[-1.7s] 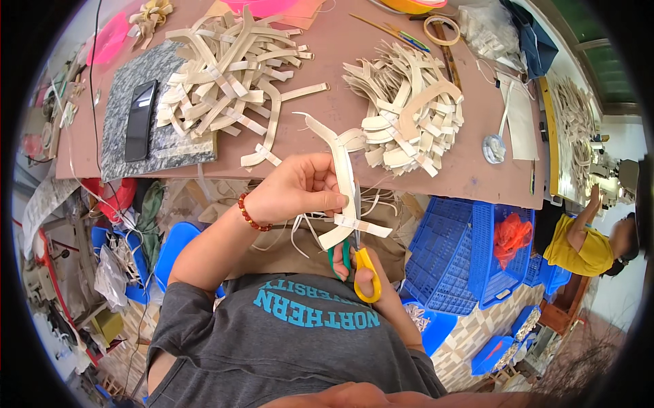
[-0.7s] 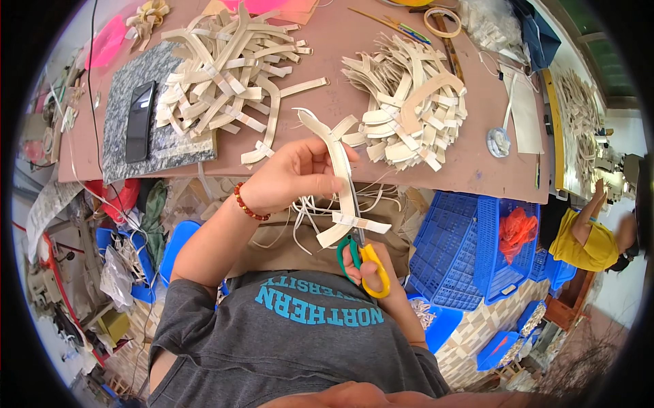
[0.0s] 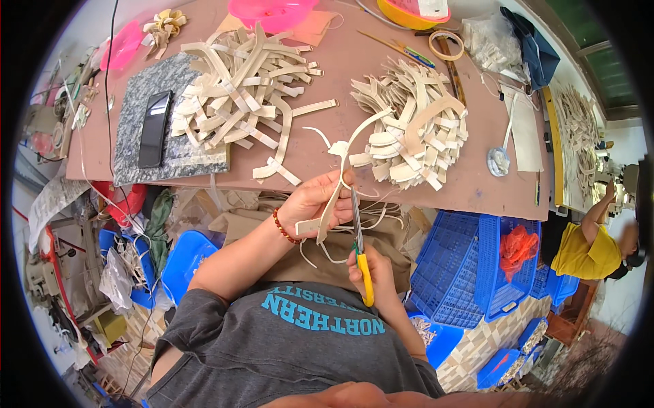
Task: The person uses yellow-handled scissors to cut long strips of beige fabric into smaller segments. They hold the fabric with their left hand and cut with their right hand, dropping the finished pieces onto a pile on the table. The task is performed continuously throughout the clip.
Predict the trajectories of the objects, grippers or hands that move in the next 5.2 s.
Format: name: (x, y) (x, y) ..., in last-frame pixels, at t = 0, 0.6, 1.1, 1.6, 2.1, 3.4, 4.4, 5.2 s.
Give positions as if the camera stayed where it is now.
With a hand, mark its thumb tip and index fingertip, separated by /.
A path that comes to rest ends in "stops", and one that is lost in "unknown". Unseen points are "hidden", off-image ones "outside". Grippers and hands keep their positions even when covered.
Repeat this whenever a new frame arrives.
yellow and green handled scissors: (359, 243) (357, 249) (349, 249) (346, 247) (348, 245) (362, 248) (361, 253) (359, 255)
beige branched fabric strap: (337, 189) (340, 180) (327, 183) (321, 182) (323, 183) (352, 194) (354, 202) (346, 202)
left hand: (340, 186)/(343, 183) (339, 179)/(344, 180) (327, 187)/(328, 187) (321, 192)/(323, 191) (325, 189)/(327, 191) (345, 192)/(346, 179) (345, 199)/(345, 183) (340, 188)/(341, 174)
right hand: (341, 271)/(355, 263) (340, 274)/(353, 262) (331, 279)/(352, 260) (329, 280)/(355, 260) (332, 276)/(358, 261) (371, 277)/(341, 265) (370, 288)/(339, 261) (357, 280)/(342, 277)

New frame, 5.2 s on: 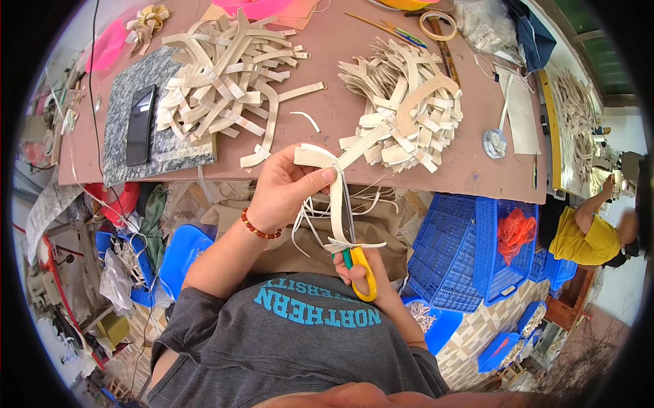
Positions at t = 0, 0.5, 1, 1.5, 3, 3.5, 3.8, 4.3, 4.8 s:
beige branched fabric strap: (336, 188) (326, 189) (330, 198) (327, 206) (330, 208) (326, 213) (327, 215) (326, 216) (277, 180)
left hand: (329, 173)/(330, 159) (324, 180)/(332, 167) (322, 197)/(317, 188) (320, 205)/(315, 200) (333, 192)/(322, 164) (331, 202)/(323, 168) (330, 202)/(324, 172) (330, 207)/(326, 170) (271, 161)/(274, 118)
right hand: (352, 269)/(337, 265) (337, 269)/(341, 262) (332, 271)/(344, 261) (333, 276)/(347, 264) (348, 267)/(346, 266) (344, 271)/(347, 269) (347, 265)/(344, 268) (349, 267)/(345, 271) (368, 262)/(353, 262)

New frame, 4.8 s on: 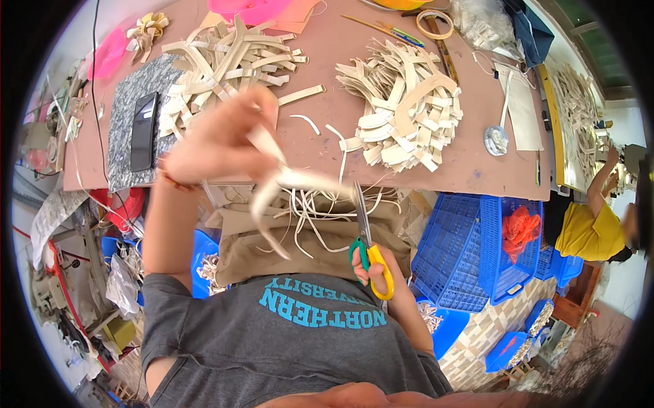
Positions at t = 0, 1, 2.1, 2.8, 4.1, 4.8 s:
yellow and green handled scissors: (367, 241) (397, 222) (376, 213) (371, 222) (374, 219) (362, 60)
bunch of thin fabric trimmings: (317, 210) (307, 197) hidden hidden hidden hidden
left hand: (270, 163)/(272, 121) (298, 214)/(301, 206) (258, 193)/(256, 176) (225, 97)/(228, 70) (323, 116)/(331, 124) (286, 127)/(287, 123)
right hand: (370, 263)/(356, 263) (393, 241)/(379, 238) (358, 232)/(363, 230) (353, 243)/(368, 238) (357, 236)/(354, 237) (356, 93)/(388, 79)

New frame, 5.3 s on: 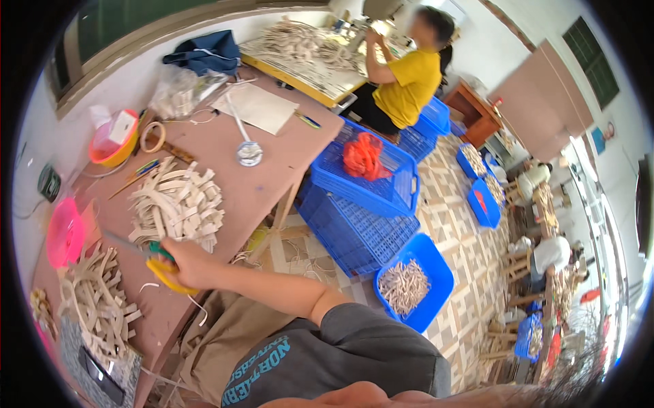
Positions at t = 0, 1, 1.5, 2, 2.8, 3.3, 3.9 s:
yellow and green handled scissors: (149, 255) (295, 271) (289, 289) (309, 302) (208, 302) (222, 309) (218, 314)
beige branched fabric strap: hidden hidden hidden (180, 306) (146, 303) (159, 292) (151, 306)
left hand: (150, 353)/(145, 351) (206, 289)/(201, 282) (199, 291)/(193, 283) (182, 296)/(178, 287) (147, 307)/(143, 300) (163, 301)/(162, 298) (167, 300)/(159, 289)
right hand: (165, 271)/(167, 254) (291, 296)/(300, 283) (289, 317)/(297, 300) (307, 323)/(305, 322) (216, 322)/(223, 315) (230, 322)/(233, 326) (228, 326)/(227, 332)

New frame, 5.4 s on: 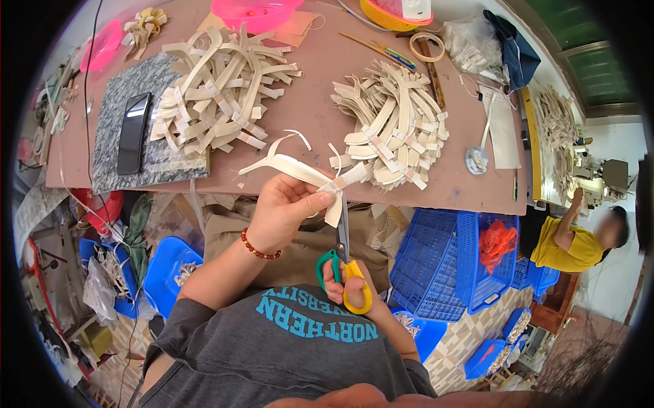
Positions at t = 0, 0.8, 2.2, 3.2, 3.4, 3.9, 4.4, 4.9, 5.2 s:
beige branched fabric strap: (304, 172) (308, 183) (312, 188) (319, 194) (317, 194) (317, 189) (328, 203) stops
left hand: (326, 199)/(330, 182) (321, 219)/(331, 205) (324, 226)/(335, 213) (327, 234)/(339, 211) (325, 233)/(336, 211) (321, 211)/(329, 192) (329, 228)/(338, 204) (328, 228)/(337, 206) (320, 208)/(328, 189)
right hand: (359, 282)/(328, 279) (340, 288)/(340, 289) (340, 286)/(339, 289) (357, 289)/(336, 286) (349, 287)/(339, 288) (354, 288)/(335, 282) (352, 288)/(326, 276) (347, 290)/(331, 282) (345, 290)/(329, 277)

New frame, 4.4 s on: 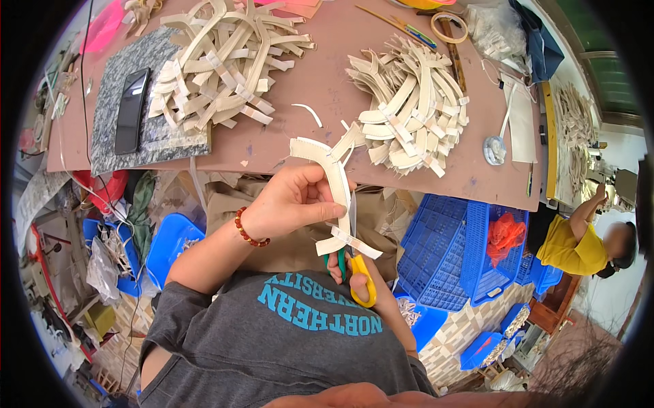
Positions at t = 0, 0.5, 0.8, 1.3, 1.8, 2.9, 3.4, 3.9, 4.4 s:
beige branched fabric strap: (338, 186) (337, 187) (336, 189) (337, 203) (329, 202) (320, 212) (318, 220) (328, 217) (332, 216)
left hand: (339, 214)/(350, 188) (338, 213)/(348, 190) (330, 192)/(340, 171) (336, 207)/(345, 188) (329, 190)/(336, 173) (317, 211)/(314, 205) (316, 216)/(314, 214) (327, 202)/(343, 190) (335, 207)/(333, 169)
right hand: (360, 279)/(332, 262) (354, 281)/(337, 269) (352, 280)/(335, 263) (353, 277)/(336, 264) (338, 274)/(336, 268) (326, 285)/(353, 268) (329, 287)/(355, 268) (336, 284)/(350, 268) (345, 277)/(344, 272)

